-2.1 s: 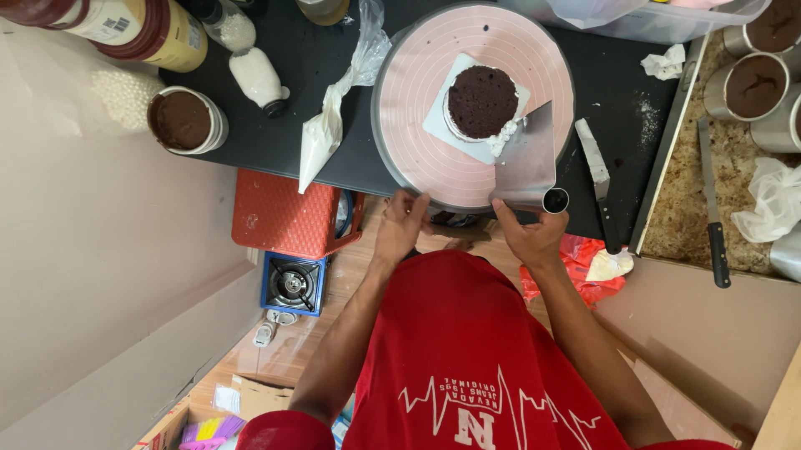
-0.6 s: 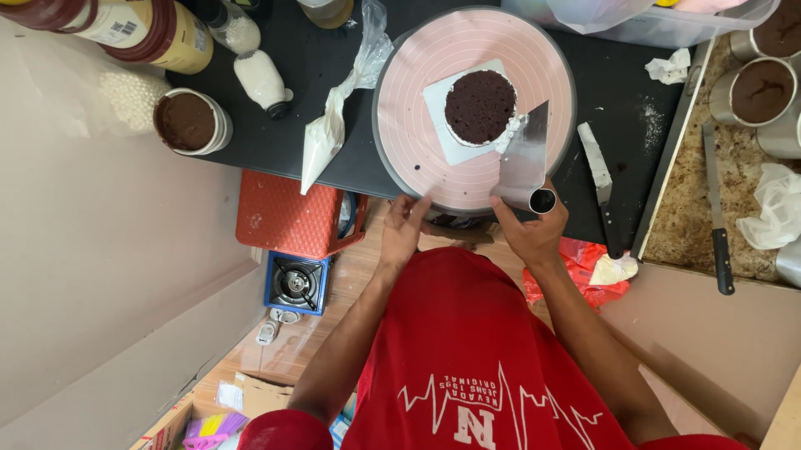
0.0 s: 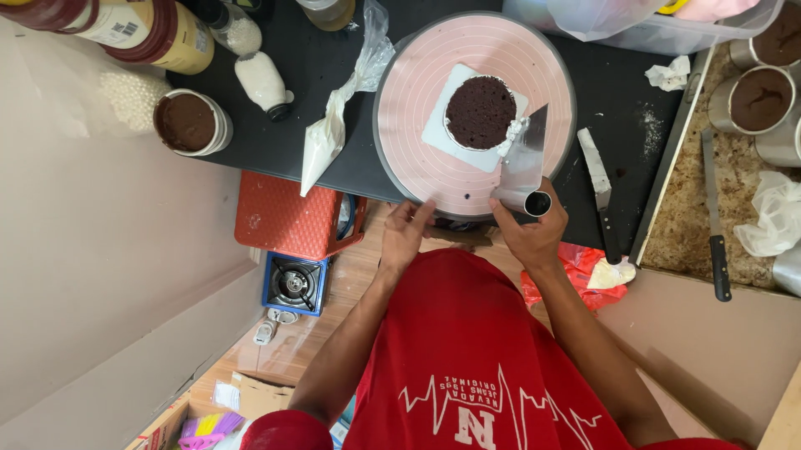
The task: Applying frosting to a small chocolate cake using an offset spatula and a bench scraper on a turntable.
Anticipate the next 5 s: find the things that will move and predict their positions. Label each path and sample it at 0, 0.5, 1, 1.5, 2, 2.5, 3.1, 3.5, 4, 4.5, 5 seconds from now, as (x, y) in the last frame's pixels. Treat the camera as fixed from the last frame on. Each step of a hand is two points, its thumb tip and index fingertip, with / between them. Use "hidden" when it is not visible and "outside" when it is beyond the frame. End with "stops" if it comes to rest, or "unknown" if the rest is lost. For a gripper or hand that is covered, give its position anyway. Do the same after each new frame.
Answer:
steel bench scraper: (523, 166) (523, 170) (524, 181) (527, 180) (527, 179) (528, 177) (525, 180) (529, 179) (533, 181) (531, 175) (523, 175)
left hand: (424, 199)/(425, 213) (427, 207)/(422, 214) (414, 199)/(406, 201) (435, 210)/(426, 215) (416, 200)/(405, 195) (417, 198)/(411, 199) (424, 196)/(410, 196) (431, 201)/(414, 200) (446, 216)/(430, 214) (439, 210)/(411, 202) (428, 198)/(407, 194)

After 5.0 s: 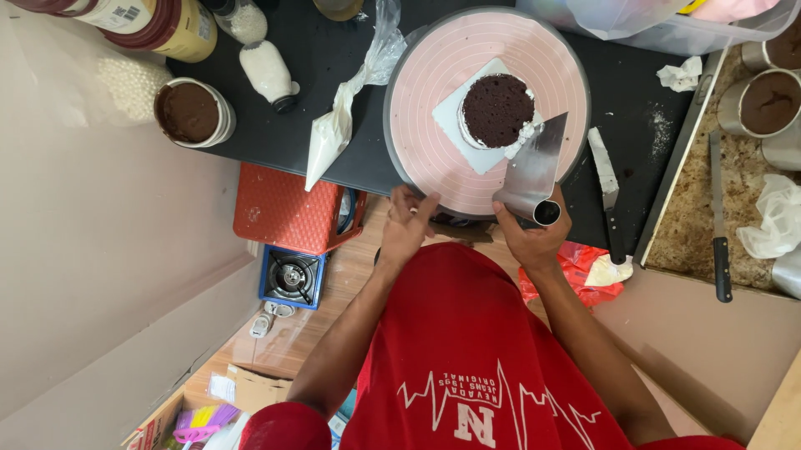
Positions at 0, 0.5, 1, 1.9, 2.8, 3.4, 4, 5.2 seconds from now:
steel bench scraper: (532, 172) (534, 175) (528, 177) (528, 180) (529, 178) (525, 180) (497, 213) (458, 202)
black-handled offset spatula: (608, 191) (608, 191) (608, 191) (608, 191) (608, 191) (608, 191) (608, 191) (666, 168)
left hand: (433, 194)/(412, 189) (451, 208)/(434, 207) (453, 206)/(432, 196) (442, 196)/(440, 199) (448, 206)/(433, 197) (458, 216)/(461, 218) (474, 267)/(486, 245) (423, 178)/(433, 160)
right hand: (497, 204)/(522, 184) (498, 206)/(523, 182) (495, 208)/(518, 189) (492, 208)/(518, 182) (495, 208)/(522, 181) (493, 211)/(516, 190) (461, 240)/(467, 220) (645, 208)/(652, 195)

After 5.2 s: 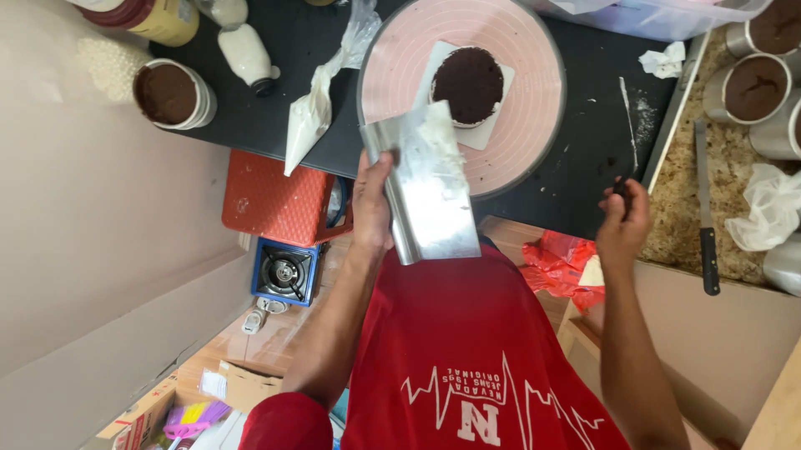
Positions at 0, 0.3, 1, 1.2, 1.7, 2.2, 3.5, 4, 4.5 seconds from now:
steel bench scraper: (421, 184) (408, 168) (417, 192) (405, 192) (403, 182) (388, 157) (401, 176) (397, 171) (406, 175)
black-handled offset spatula: (632, 153) (548, 209) (546, 98) (532, 112) (527, 123) (535, 124) (513, 107) (541, 102) (533, 116)
left hand: (383, 158)/(395, 142) (379, 140)/(380, 135) (396, 173)/(393, 156) (380, 169)/(381, 149) (371, 162)/(373, 140) (353, 144)/(358, 130) (368, 157)/(377, 152) (362, 155)/(369, 143) (372, 158)/(380, 153)
right hand: (614, 194)/(620, 181) (581, 225)/(582, 202) (581, 151)/(578, 132) (568, 159)/(572, 135) (569, 158)/(582, 139) (591, 159)/(598, 143) (581, 105)/(573, 93) (612, 99)/(605, 88) (600, 117)/(590, 99)

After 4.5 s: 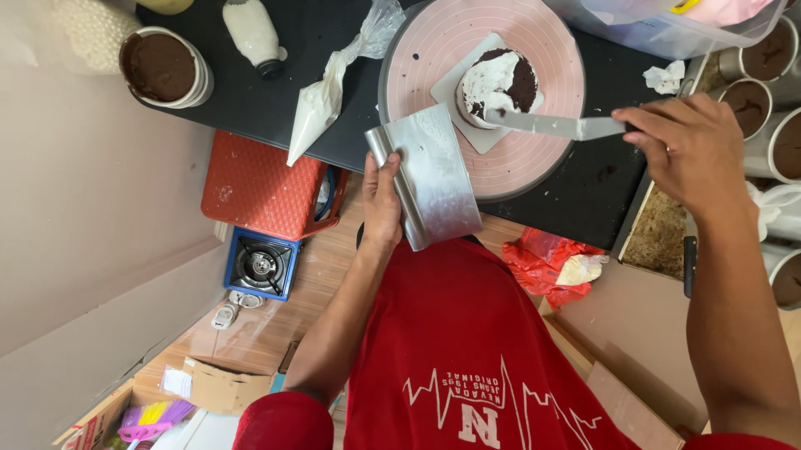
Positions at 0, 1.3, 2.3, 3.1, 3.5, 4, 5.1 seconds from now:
steel bench scraper: (425, 176) (417, 184) (433, 196) (425, 186) (422, 185) (408, 169) (421, 188)
black-handled offset spatula: (573, 127) (548, 103) (569, 82) (577, 128) (544, 158) (549, 120) (538, 133)
left hand: (394, 156)/(400, 152) (384, 163)/(390, 158) (404, 169)/(411, 167) (395, 163)/(399, 164) (393, 162)/(397, 163) (377, 150)/(379, 146) (388, 166)/(396, 162)
right hand: (627, 133)/(619, 115) (603, 112)/(603, 99) (625, 84)/(622, 78) (631, 144)/(625, 136) (592, 169)/(585, 155) (605, 137)/(599, 123) (587, 140)/(582, 126)

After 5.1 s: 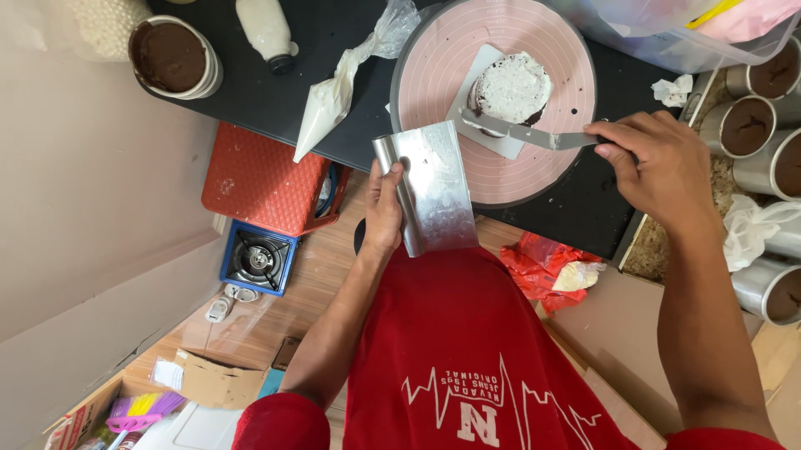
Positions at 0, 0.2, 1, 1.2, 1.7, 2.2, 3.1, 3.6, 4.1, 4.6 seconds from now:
steel bench scraper: (428, 189) (427, 187) (425, 184) (434, 192) (419, 168) (423, 177) (421, 180) (423, 174) (421, 178) (434, 191)
black-handled offset spatula: (548, 139) (556, 119) (584, 110) (562, 131) (565, 144) (555, 118) (546, 128) (584, 132) (584, 150) (547, 167)
left hand: (397, 165)/(404, 161) (397, 163)/(404, 160) (390, 160)/(397, 154) (404, 167)/(409, 153) (386, 155)/(390, 142) (390, 159)/(398, 148) (385, 164)/(392, 155) (388, 157)/(396, 147) (387, 164)/(393, 159) (400, 169)/(410, 169)
right hand: (597, 149)/(593, 134) (607, 142)/(606, 123) (633, 135)/(633, 125) (609, 149)/(607, 138) (614, 165)/(611, 151) (604, 133)/(603, 120) (600, 136)/(597, 126) (634, 152)/(634, 142) (630, 177)/(627, 166) (578, 194)/(583, 177)

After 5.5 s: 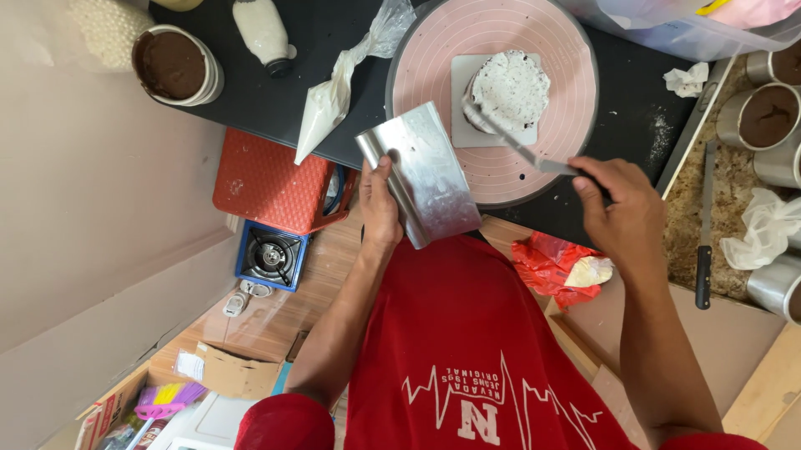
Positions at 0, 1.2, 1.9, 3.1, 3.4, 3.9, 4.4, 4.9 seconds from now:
steel bench scraper: (421, 174) (462, 196) (477, 205) (476, 159) (444, 160) (432, 174) (411, 161) (429, 185)
black-handled offset spatula: (531, 157) (510, 153) (548, 188) (546, 185) (602, 155) (572, 156) (537, 164) (548, 169)
left hand: (380, 160)/(389, 156) (429, 148)/(443, 157) (453, 146)/(479, 152) (418, 135)/(449, 132) (410, 125)/(426, 124) (380, 149)/(409, 141) (351, 149)/(379, 133) (383, 160)/(408, 156)
right hand: (575, 177)/(574, 160) (539, 183)/(541, 163) (563, 211)/(529, 222) (556, 242)/(573, 228) (603, 219)/(619, 202) (611, 192)/(613, 175) (575, 201)/(580, 183) (579, 211)/(590, 186)

